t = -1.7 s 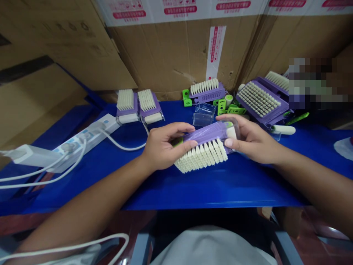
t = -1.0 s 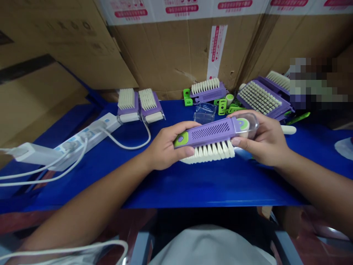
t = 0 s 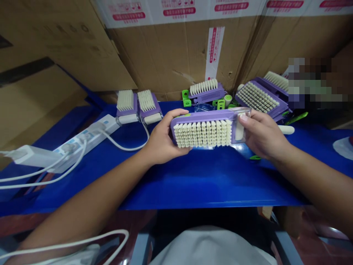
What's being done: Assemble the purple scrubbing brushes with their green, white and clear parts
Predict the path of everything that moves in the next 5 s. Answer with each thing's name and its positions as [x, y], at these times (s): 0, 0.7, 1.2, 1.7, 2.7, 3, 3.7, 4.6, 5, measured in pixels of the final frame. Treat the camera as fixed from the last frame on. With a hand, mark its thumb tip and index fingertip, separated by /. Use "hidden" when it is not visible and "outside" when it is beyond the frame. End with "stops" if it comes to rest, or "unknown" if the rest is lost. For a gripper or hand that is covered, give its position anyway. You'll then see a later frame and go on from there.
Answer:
purple scrubbing brush with roller and clear cover: [208, 130] [206, 127] [201, 122] [204, 123] [190, 110] [174, 106] hidden [172, 105] [171, 102]
left hand: [191, 147]/[188, 114] [195, 148]/[185, 110] [189, 128]/[181, 112] [190, 124]/[184, 110] [198, 134]/[177, 106] [179, 121]/[169, 110] unknown
right hand: [236, 114]/[227, 119] [228, 118]/[228, 112] [224, 130]/[212, 128] [224, 128]/[212, 131] [211, 156]/[207, 121] [218, 144]/[214, 125] [218, 144]/[213, 133] [226, 133]/[221, 125] [239, 116]/[239, 106]

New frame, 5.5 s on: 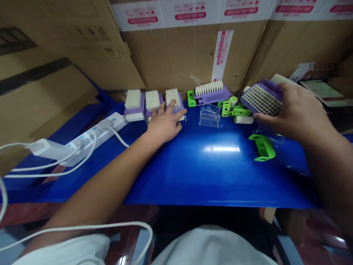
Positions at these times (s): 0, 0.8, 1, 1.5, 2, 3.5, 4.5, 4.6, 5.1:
purple scrubbing brush body with white bristles: [263, 102] [261, 103] [261, 102] [255, 100] [236, 113] [212, 138] [211, 144] stops
left hand: [179, 124]/[185, 110] [179, 128]/[179, 108] [179, 128]/[179, 108] [179, 128]/[179, 108] [181, 128]/[181, 109] [195, 141]/[206, 112] [183, 114]/[188, 106] [183, 111]/[187, 102] [186, 107]/[190, 105]
right hand: [254, 115]/[273, 87] [255, 120]/[266, 91] [257, 119]/[267, 87] [252, 119]/[262, 85] [240, 130]/[240, 99] [224, 151]/[225, 121] [226, 165]/[213, 158] stops

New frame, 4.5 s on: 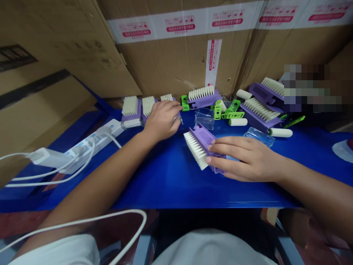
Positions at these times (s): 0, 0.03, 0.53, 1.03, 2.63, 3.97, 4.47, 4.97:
purple scrubbing brush body with white bristles: [203, 147] [203, 147] [202, 148] [202, 148] [204, 139] [209, 154] stops
green plastic end cap: [185, 103] [185, 103] [186, 105] [135, 60] [170, 120] [178, 134] [179, 135] [176, 133]
left hand: [179, 119]/[183, 110] [179, 116]/[182, 107] [182, 111]/[185, 108] [125, 54]/[136, 57] [174, 138]/[169, 104] [180, 152]/[186, 124] [180, 152]/[187, 125] [179, 149]/[183, 123]
right hand: [219, 167]/[205, 161] [219, 167]/[206, 161] [220, 169]/[207, 160] [222, 171]/[208, 160] [226, 148]/[213, 140] unknown

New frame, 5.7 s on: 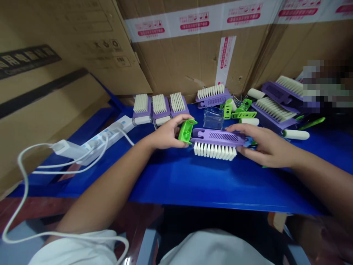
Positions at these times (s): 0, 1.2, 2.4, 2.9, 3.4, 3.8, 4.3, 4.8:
purple scrubbing brush body with white bristles: [217, 143] [217, 137] [222, 132] [224, 134] [224, 135] [227, 129] [225, 132] [224, 132]
left hand: [188, 147]/[194, 121] [191, 149]/[196, 123] [193, 146]/[194, 120] [192, 146]/[194, 121] [191, 145]/[194, 118] [193, 145]/[197, 119] [197, 148]/[200, 123] [198, 149]/[201, 124]
right hand: [238, 148]/[224, 134] [231, 152]/[226, 125] [230, 148]/[232, 123] [236, 148]/[231, 121] [234, 151]/[231, 124] [237, 146]/[232, 124] [237, 151]/[230, 126] [234, 150]/[228, 126]

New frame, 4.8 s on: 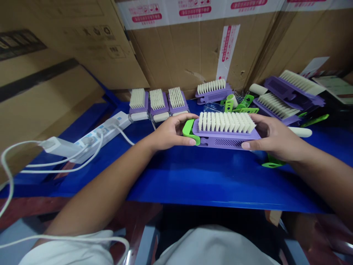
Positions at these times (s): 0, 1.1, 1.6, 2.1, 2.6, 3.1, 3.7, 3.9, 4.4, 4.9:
purple scrubbing brush body with white bristles: [226, 130] [224, 130] [223, 133] [224, 135] [223, 135] [223, 135] [223, 134] [222, 134] [223, 135] [230, 144]
green plastic end cap: [190, 130] [187, 130] [184, 130] [186, 132] [185, 133] [186, 133] [186, 132] [188, 133] [187, 132] [185, 137]
left hand: [198, 147]/[201, 121] [202, 151]/[200, 119] [200, 153]/[198, 120] [199, 154]/[198, 120] [201, 158]/[199, 121] [202, 158]/[200, 121] [202, 155]/[200, 121] [202, 155]/[201, 121] [203, 157]/[202, 121] [203, 155]/[207, 115]
right hand: [236, 149]/[230, 123] [233, 152]/[234, 121] [230, 157]/[235, 123] [228, 158]/[232, 123] [228, 158]/[232, 123] [228, 158]/[232, 123] [227, 158]/[232, 122] [227, 158]/[232, 123] [228, 157]/[231, 122] [240, 158]/[242, 129]

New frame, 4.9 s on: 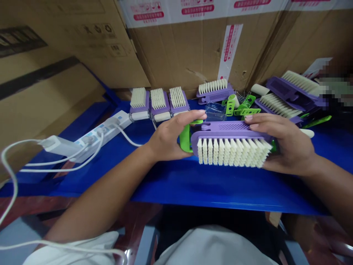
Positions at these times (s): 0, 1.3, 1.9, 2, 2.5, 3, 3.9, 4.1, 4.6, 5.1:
purple scrubbing brush body with white bristles: [232, 144] [228, 140] [227, 130] [227, 130] [227, 136] [222, 143] [227, 153] [227, 145] [232, 129] [229, 132]
green plastic end cap: [186, 138] [201, 119] [194, 128] [194, 130] [200, 148] [196, 147] [186, 145] [186, 141] [192, 134] [194, 137]
left hand: [205, 155]/[209, 115] [202, 173]/[205, 104] [212, 157]/[198, 98] [213, 156]/[200, 101] [197, 150]/[205, 113] [197, 178]/[214, 124] [191, 185]/[213, 129] [192, 176]/[209, 120] [193, 157]/[200, 116] [197, 158]/[200, 114]
right hand: [241, 159]/[245, 130] [232, 161]/[236, 123] [230, 152]/[237, 120] [230, 153]/[236, 123] [231, 155]/[233, 127] [232, 165]/[231, 128] [241, 174]/[233, 132] [240, 167]/[235, 127] [240, 151]/[241, 117] [236, 154]/[240, 119]

